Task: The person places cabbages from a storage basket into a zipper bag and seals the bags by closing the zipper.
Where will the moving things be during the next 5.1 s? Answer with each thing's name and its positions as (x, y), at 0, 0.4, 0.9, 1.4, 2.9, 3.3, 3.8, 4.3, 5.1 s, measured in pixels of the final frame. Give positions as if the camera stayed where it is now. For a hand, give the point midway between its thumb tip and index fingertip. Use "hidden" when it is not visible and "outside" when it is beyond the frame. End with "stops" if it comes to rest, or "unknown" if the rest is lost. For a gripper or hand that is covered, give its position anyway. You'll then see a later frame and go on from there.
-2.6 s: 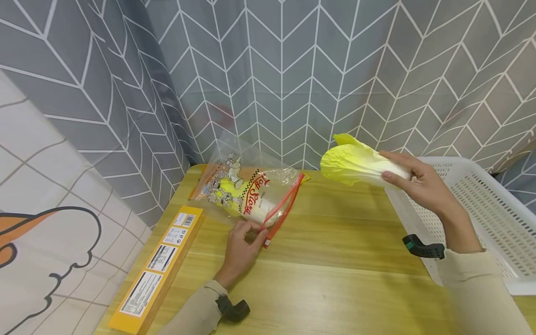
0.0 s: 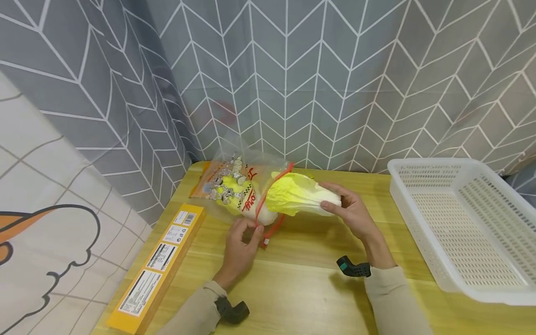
clear Toy Story zipper bag: (243, 186) (240, 185) (234, 180) (237, 182) (234, 180) (234, 181) (235, 182) (235, 182) (240, 185)
yellow-white baby cabbage: (301, 195) (295, 202) (288, 183) (285, 189) (275, 187) (272, 190) (272, 183) (267, 188) (261, 187)
right hand: (320, 195) (311, 201) (306, 187) (305, 195) (292, 192) (288, 195) (292, 191) (286, 197) (283, 198)

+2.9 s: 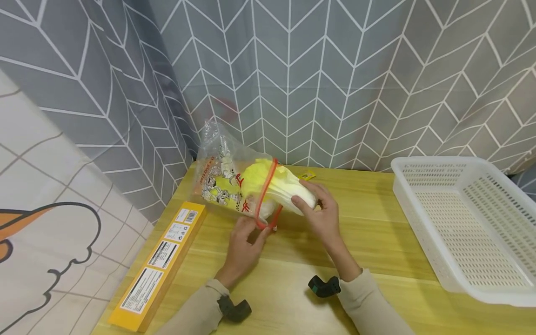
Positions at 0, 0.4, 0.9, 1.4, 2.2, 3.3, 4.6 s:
clear Toy Story zipper bag: (235, 179) (235, 180) (236, 180) (237, 181) (242, 184) (252, 187) (257, 189)
yellow-white baby cabbage: (277, 186) (274, 188) (274, 181) (269, 186) (263, 186) (262, 179) (272, 176)
yellow-white baby cabbage: (241, 197) (242, 197) (240, 198) (241, 198) (242, 200) (249, 202) (253, 203)
left hand: (269, 230) (269, 231) (268, 233) (267, 230) (268, 235) (274, 244) (276, 244)
right hand: (294, 191) (290, 194) (294, 190) (288, 196) (285, 197) (289, 194) (293, 197)

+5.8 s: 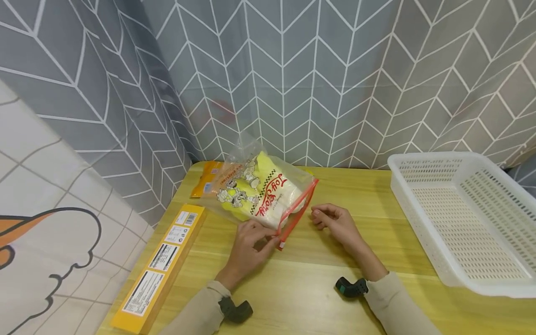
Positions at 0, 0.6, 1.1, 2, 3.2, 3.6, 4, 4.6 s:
clear Toy Story zipper bag: (258, 189) (261, 191) (270, 190) (274, 190) (283, 194) (295, 207) (301, 219) (303, 220)
yellow-white baby cabbage: (276, 181) (280, 183) (287, 180) (287, 177) (293, 182) (297, 193) (299, 199) (297, 203)
yellow-white baby cabbage: (250, 204) (256, 206) (271, 205) (274, 204) (291, 209) (311, 219) (326, 226) (328, 226)
left hand: (277, 240) (288, 235) (308, 226) (269, 199) (270, 210) (286, 227) (302, 241) (279, 208)
right hand: (311, 211) (321, 205) (329, 203) (318, 216) (334, 215) (350, 206) (357, 200) (354, 199)

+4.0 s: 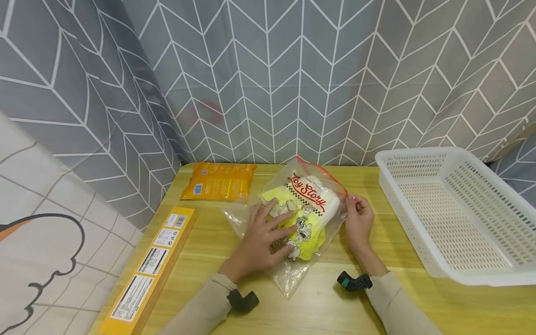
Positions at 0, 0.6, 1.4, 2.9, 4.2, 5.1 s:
clear Toy Story zipper bag: (291, 218) (294, 219) (301, 224) (306, 234) (296, 236) (289, 201)
yellow-white baby cabbage: (289, 198) (288, 202) (292, 208) (292, 221) (277, 225) (272, 205)
left hand: (293, 239) (270, 207) (275, 218) (270, 220) (250, 193) (240, 173)
right hand: (346, 197) (343, 197) (347, 193) (336, 192) (336, 181) (351, 162)

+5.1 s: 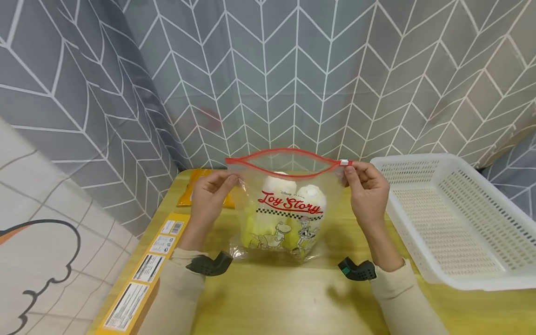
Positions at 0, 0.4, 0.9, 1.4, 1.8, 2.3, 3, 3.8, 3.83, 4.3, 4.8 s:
clear Toy Story zipper bag: (285, 207) (287, 209) (288, 212) (287, 214) (288, 215) (291, 217) (296, 228) (297, 229) (297, 229) (308, 223) (307, 221)
yellow-white baby cabbage: (268, 210) (272, 213) (274, 217) (271, 219) (273, 219) (276, 219) (280, 230) (280, 231) (280, 231) (293, 231) (291, 232)
yellow-white baby cabbage: (307, 220) (308, 223) (310, 227) (309, 228) (310, 230) (312, 232) (311, 240) (311, 242) (310, 242) (325, 239) (328, 237)
left hand: (236, 179) (236, 179) (234, 183) (231, 187) (233, 185) (256, 169) (321, 175) (326, 179) (327, 179) (330, 175) (317, 175)
right hand: (345, 168) (344, 168) (346, 169) (343, 170) (341, 170) (336, 173) (327, 179) (331, 177) (332, 177) (350, 171) (354, 169)

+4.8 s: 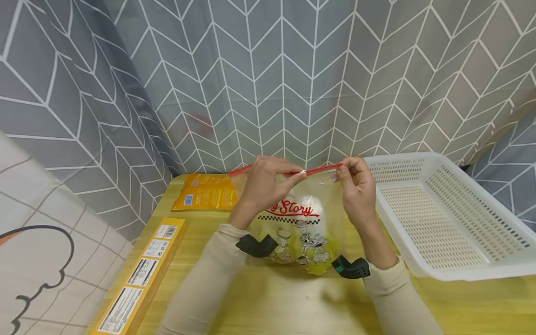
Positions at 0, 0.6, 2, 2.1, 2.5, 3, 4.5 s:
left hand: (303, 174) (293, 175) (290, 179) (288, 180) (281, 179) (271, 180) (229, 183)

